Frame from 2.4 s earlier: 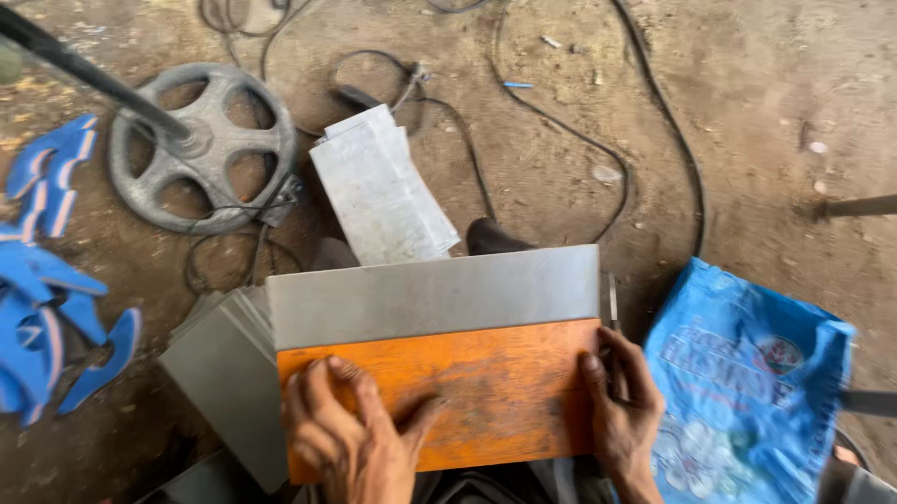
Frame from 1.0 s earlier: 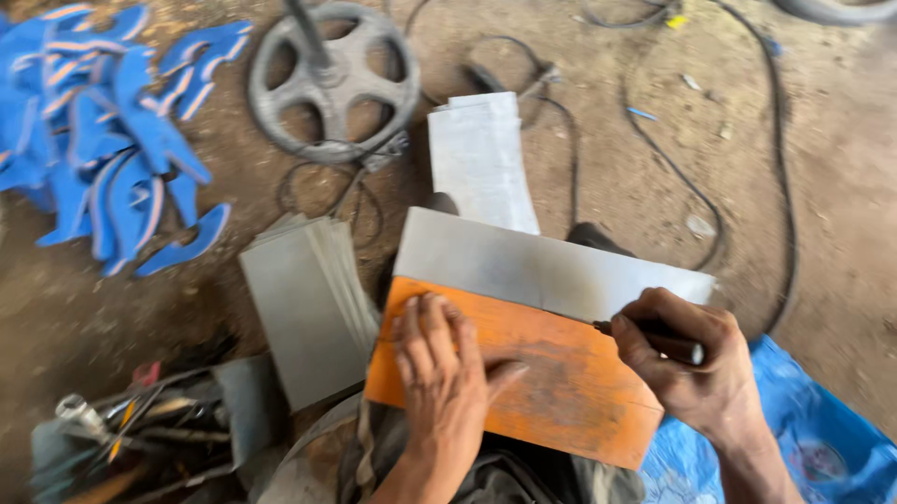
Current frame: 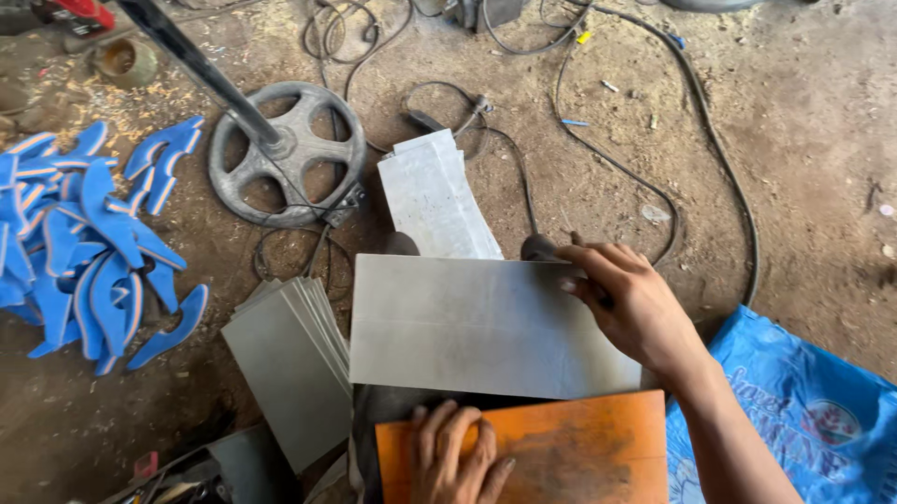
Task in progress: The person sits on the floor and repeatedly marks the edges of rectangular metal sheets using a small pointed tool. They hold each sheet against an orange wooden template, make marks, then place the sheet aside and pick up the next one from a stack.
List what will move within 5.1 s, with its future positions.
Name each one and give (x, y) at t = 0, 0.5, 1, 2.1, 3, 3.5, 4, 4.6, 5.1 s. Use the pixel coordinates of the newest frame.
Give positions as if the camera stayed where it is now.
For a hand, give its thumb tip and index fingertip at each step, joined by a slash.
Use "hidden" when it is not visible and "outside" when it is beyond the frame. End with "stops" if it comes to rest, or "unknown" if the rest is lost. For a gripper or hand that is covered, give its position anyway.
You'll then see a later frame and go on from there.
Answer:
orange wooden template: (524, 455) (535, 435) (535, 435) (535, 435) (545, 460) (623, 364) (572, 384) (572, 383) (551, 388)
pointed scribe with brown handle: (591, 287) (557, 228) (611, 270) (592, 262) (507, 383) (730, 390) (700, 374) (689, 337) (678, 335)
gray rectangular metal sheet: (493, 326) (396, 218) (245, 343) (285, 372) stops
gray rectangular metal sheet with smudge: (436, 207) (436, 207) (436, 207) (386, 141) (353, 354) (505, 359) (573, 372) (569, 370) (554, 373)
left hand: (510, 455)/(489, 425) (361, 280)/(347, 256) (182, 346)/(197, 345) (379, 236)/(379, 230) (260, 285)/(242, 247) (451, 296)/(436, 265) (545, 324)/(503, 274) (531, 322)/(505, 277) (518, 325)/(490, 280)
right hand: (567, 284)/(564, 254) (521, 239)/(529, 232) (590, 265)/(594, 257) (567, 245)/(564, 229) (510, 445)/(502, 417) (693, 364)/(694, 369) (624, 379)/(637, 362) (618, 347)/(642, 315) (608, 350)/(630, 317)

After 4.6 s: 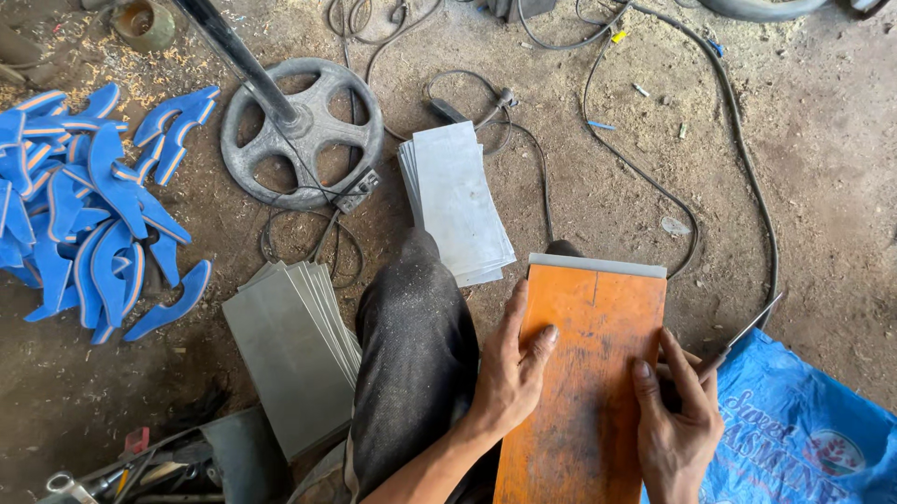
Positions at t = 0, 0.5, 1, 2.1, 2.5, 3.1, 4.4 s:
orange wooden template: (580, 396) (559, 400) (581, 396) (578, 407) (582, 407) (582, 407) (584, 279)
pointed scribe with brown handle: (715, 364) (703, 361) (720, 361) (727, 305) (702, 296) (702, 292) (770, 444)
gray rectangular metal sheet with smudge: (582, 385) (571, 386) (584, 384) (586, 391) (588, 389) (588, 389) (593, 287)
left hand: (548, 333)/(523, 283) (535, 334)/(507, 284) (548, 334)/(524, 284) (551, 339)/(527, 289) (553, 341)/(530, 289) (554, 343)/(528, 291) (478, 223)/(446, 220)
right hand: (637, 366)/(665, 336) (627, 369)/(653, 337) (637, 367)/(665, 336) (682, 285)/(685, 281) (662, 282)/(669, 285) (657, 280)/(663, 281) (761, 393)/(737, 375)

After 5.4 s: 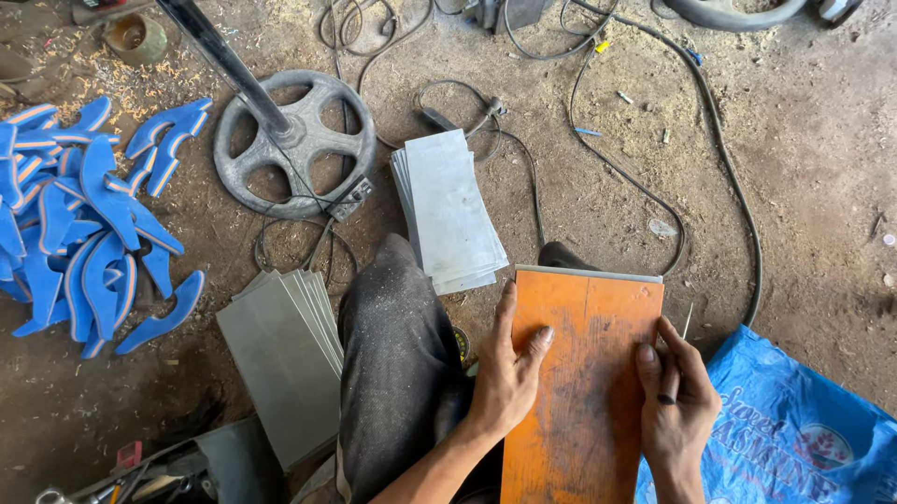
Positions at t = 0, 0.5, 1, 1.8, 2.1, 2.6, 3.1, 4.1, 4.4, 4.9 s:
orange wooden template: (582, 403) (568, 398) (566, 398) (575, 399) (561, 398) (577, 406) stops
pointed scribe with brown handle: (673, 367) (664, 369) (656, 369) (760, 361) (809, 314) (701, 287) (691, 284) (692, 282) (690, 283) (665, 255)
gray rectangular metal sheet with smudge: (582, 398) (569, 392) (568, 392) (575, 393) (563, 392) (578, 400) stops
left hand: (550, 334)/(515, 281) (535, 330)/(503, 285) (530, 328)/(500, 282) (540, 328)/(508, 280) (527, 331)/(496, 284) (547, 335)/(512, 287) stops
right hand: (644, 353)/(664, 328) (631, 351)/(653, 321) (627, 353)/(650, 325) (734, 325)/(737, 298) (788, 283)/(774, 272) (651, 274)/(659, 275) (645, 271)/(653, 272) (648, 268)/(658, 271) (645, 269)/(653, 272) (627, 253)/(633, 253)

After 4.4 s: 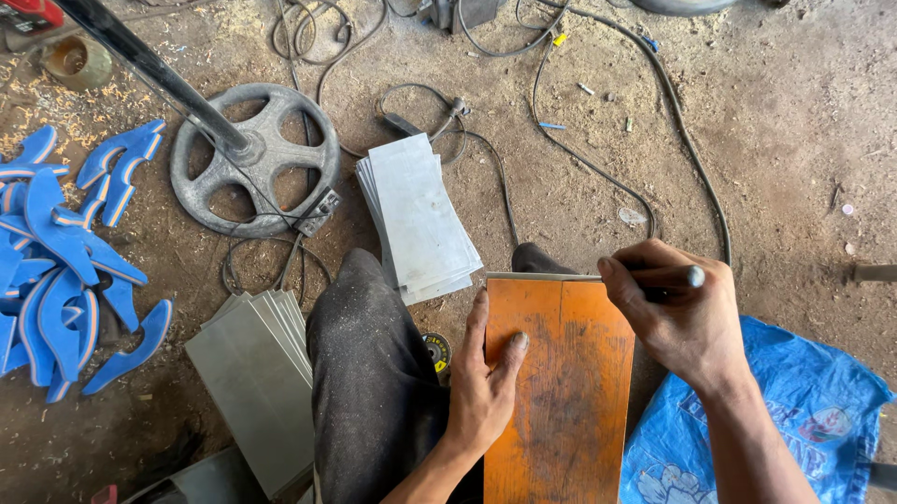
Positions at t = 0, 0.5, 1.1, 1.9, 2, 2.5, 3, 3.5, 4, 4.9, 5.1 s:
orange wooden template: (558, 406) (555, 405) (513, 360) (476, 368) (472, 388) (455, 408) (458, 411) (514, 405) (526, 397) (523, 398) (485, 408)
pointed scribe with brown handle: (649, 279) (623, 252) (706, 284) (654, 382) (649, 404) (648, 427) (649, 428) (674, 393) (677, 366) (679, 370) (653, 419)
gray rectangular metal sheet with smudge: (558, 400) (556, 400) (517, 358) (486, 297) (482, 312) (467, 330) (467, 335) (522, 334) (527, 325) (532, 327) (496, 335)
left hand: (520, 340)/(487, 293) (520, 339)/(485, 294) (578, 277)/(592, 220) (373, 377)/(332, 327) (365, 393)/(328, 341) (354, 393)/(308, 347) (354, 398)/(310, 354) (391, 386)/(342, 346) (399, 391)/(348, 349) (397, 387)/(350, 346) (376, 391)/(335, 359)
right hand: (605, 268)/(613, 270) (585, 253)/(593, 252) (645, 280)/(639, 269) (620, 370)/(643, 344) (615, 391)/(636, 366) (602, 426)/(622, 399) (612, 421)/(631, 395) (647, 407)/(660, 401) (638, 379)/(641, 366) (635, 382)/(644, 364) (626, 408)/(644, 385)

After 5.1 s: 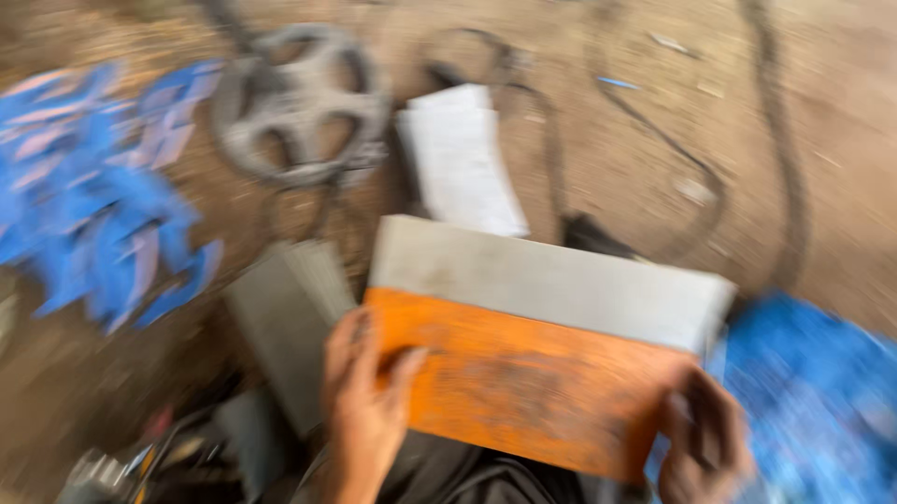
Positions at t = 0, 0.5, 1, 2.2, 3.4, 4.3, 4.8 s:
orange wooden template: (526, 382) (482, 387) (481, 387) (549, 379) (524, 376) (508, 380) (546, 463)
pointed scribe with brown handle: (708, 413) (704, 424) (704, 424) hidden (614, 335) (812, 383) (633, 264)
gray rectangular metal sheet with smudge: (544, 308) (476, 309) (475, 309) (577, 295) (557, 288) (514, 295) (560, 294)
left hand: (415, 354)/(375, 317) (388, 363)/(352, 318) (386, 362)/(348, 318) (540, 398)/(473, 320) (528, 393)/(467, 319) (520, 402)/(487, 320) (517, 422)/(492, 386)
right hand: (678, 397)/(701, 375) (664, 416)/(690, 391) (660, 419)/(686, 392) (724, 329)/(742, 322) (573, 331)/(582, 323) (772, 363)/(770, 348) (605, 268)/(602, 246)

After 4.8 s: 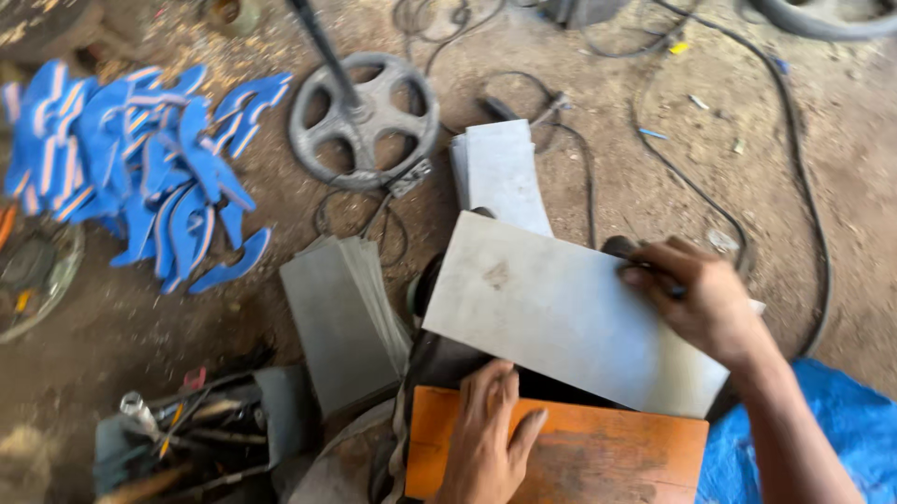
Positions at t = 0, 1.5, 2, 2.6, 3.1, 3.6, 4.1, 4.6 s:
orange wooden template: (558, 459) (570, 426) (570, 426) (570, 426) (568, 447) (655, 381) (614, 391) (609, 392)
pointed scribe with brown handle: (659, 277) (641, 281) (647, 298) (654, 307) (550, 372) (773, 430) (743, 427) (718, 386)
gray rectangular metal sheet with smudge: (582, 315) (330, 321) stops
gray rectangular metal sheet: (505, 179) (502, 188) (496, 159) (559, 273) (373, 312) (554, 353) (627, 372) (620, 373)
left hand: (538, 410)/(517, 377) (500, 228)/(475, 222) (482, 193)/(486, 183) (501, 251)/(468, 208) (285, 248)/(279, 218) (525, 266)/(520, 245) (602, 306)/(572, 258) (595, 308)/(567, 268)
right hand: (634, 278)/(632, 260) (625, 289)/(623, 278) (626, 269)/(620, 257) (608, 292)/(605, 275) (544, 434)/(538, 400) (732, 398)/(738, 402) (683, 409)/(697, 408) (676, 365)/(699, 346)

